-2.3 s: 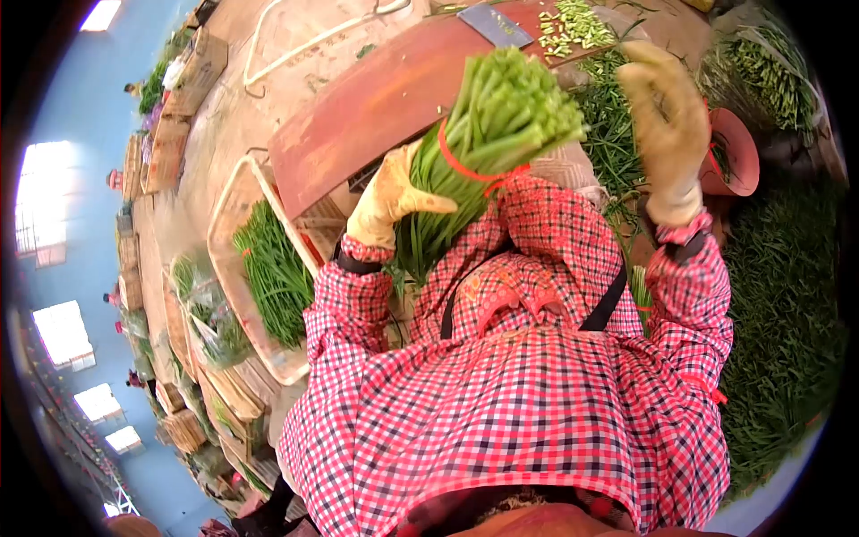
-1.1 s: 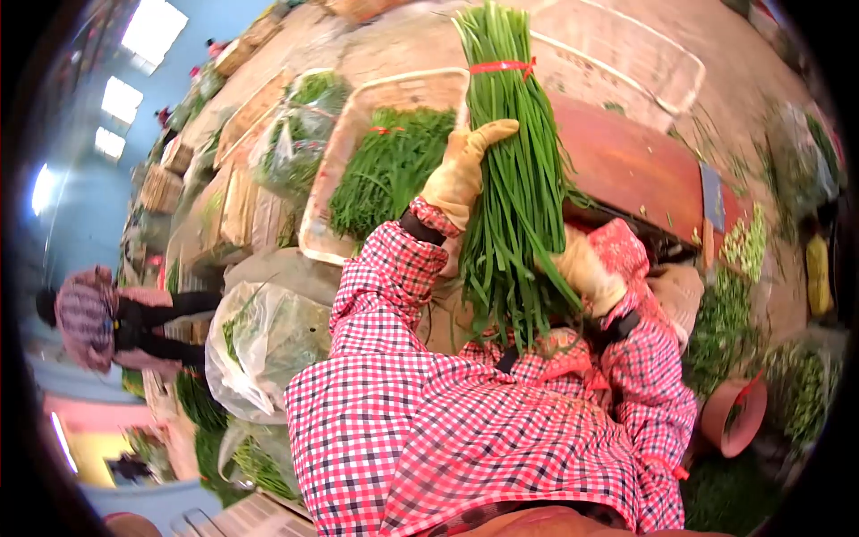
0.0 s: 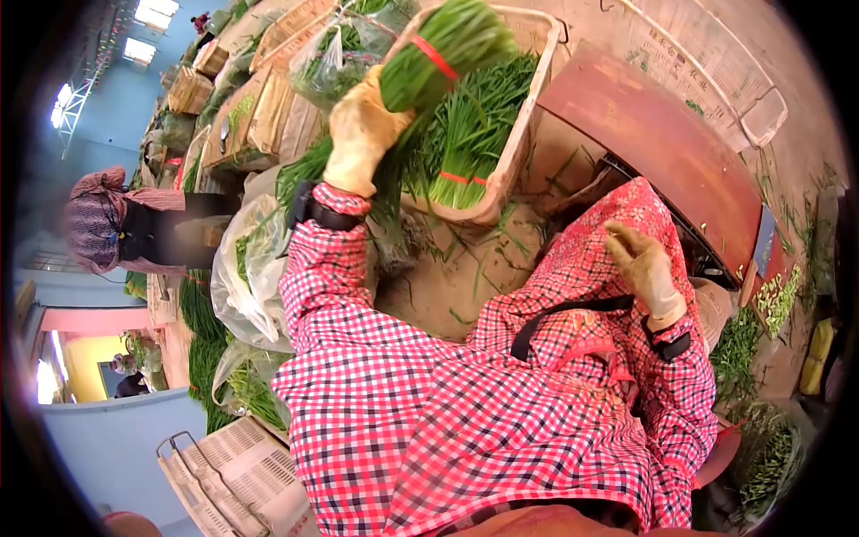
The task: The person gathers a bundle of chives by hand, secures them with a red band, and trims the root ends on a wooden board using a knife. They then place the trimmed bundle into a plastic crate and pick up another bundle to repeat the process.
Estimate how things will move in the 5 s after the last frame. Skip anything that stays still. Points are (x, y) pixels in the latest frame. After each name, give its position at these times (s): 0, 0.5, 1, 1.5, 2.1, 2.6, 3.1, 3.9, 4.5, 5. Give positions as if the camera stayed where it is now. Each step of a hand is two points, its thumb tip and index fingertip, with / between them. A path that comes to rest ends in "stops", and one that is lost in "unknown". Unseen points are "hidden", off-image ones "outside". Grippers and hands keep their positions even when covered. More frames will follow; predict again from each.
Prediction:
chive bundle with red band: (389, 101) (339, 108) (414, 97) (508, 125) (549, 144) (430, 30) (404, 97) (427, 124) (443, 130) (461, 154)
left hand: (411, 109)/(383, 64) (349, 106)/(318, 80) (426, 64)/(400, 26) (499, 148)/(541, 89) (469, 179)/(470, 147) (454, 94)/(469, 62) (443, 78)/(439, 27) (436, 167)/(398, 132) (451, 172)/(439, 156) (462, 177)/(444, 163)
right hand: (606, 243)/(607, 230) (639, 212)/(634, 197) (611, 45)/(589, 44) (623, 100)/(571, 153) (574, 159)/(544, 173) (464, 112)/(468, 92) outside (493, 88)/(493, 76) (476, 113)/(432, 78) (490, 119)/(458, 87)

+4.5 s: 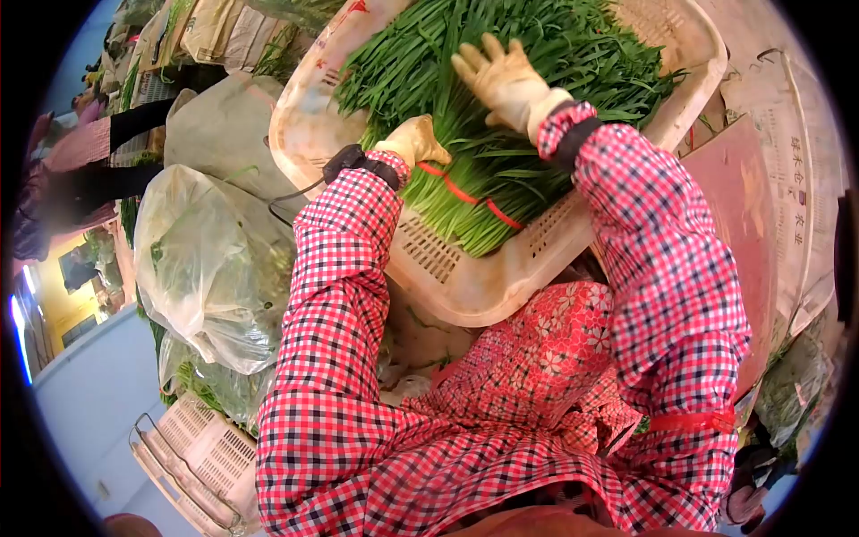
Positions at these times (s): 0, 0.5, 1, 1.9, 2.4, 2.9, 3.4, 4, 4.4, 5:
chive bundle with red band: (450, 114) (459, 147) (426, 130) (463, 144) stops
chive bundle with red band: hidden hidden hidden (478, 450) (478, 450) (493, 463) (518, 519) (608, 515) (623, 501) (621, 463)
left hand: (442, 159)/(433, 135) (453, 172)/(437, 145) (514, 130)/(473, 82) (421, 81)/(401, 82) (737, 295)/(737, 272) (699, 397)/(719, 377) (608, 518)/(610, 506) (624, 497)/(615, 502) (607, 501)/(627, 487) (627, 450)/(632, 456)
right hand: (496, 116)/(459, 57) (508, 122)/(484, 71) (515, 121)/(490, 78) (540, 482)/(533, 485) (469, 457)/(475, 469) (508, 440)/(515, 459) (531, 520)/(539, 521) (562, 520)/(587, 524) (611, 512)/(634, 496) (633, 473)/(640, 461)

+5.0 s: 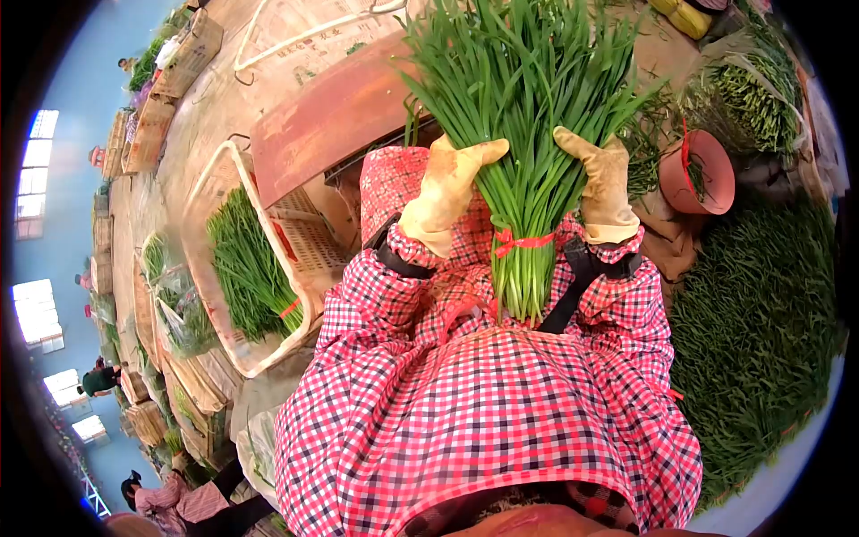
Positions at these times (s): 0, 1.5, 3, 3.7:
chive bundle with red band: (526, 154) (539, 151) (548, 161) (539, 167)
left hand: (488, 151)/(508, 140) (532, 141)/(536, 123) (516, 133)/(534, 133) (532, 136)/(539, 126)
right hand: (566, 131)/(567, 124) (554, 133)/(547, 114) (576, 133)/(572, 120) (556, 153)/(540, 123)

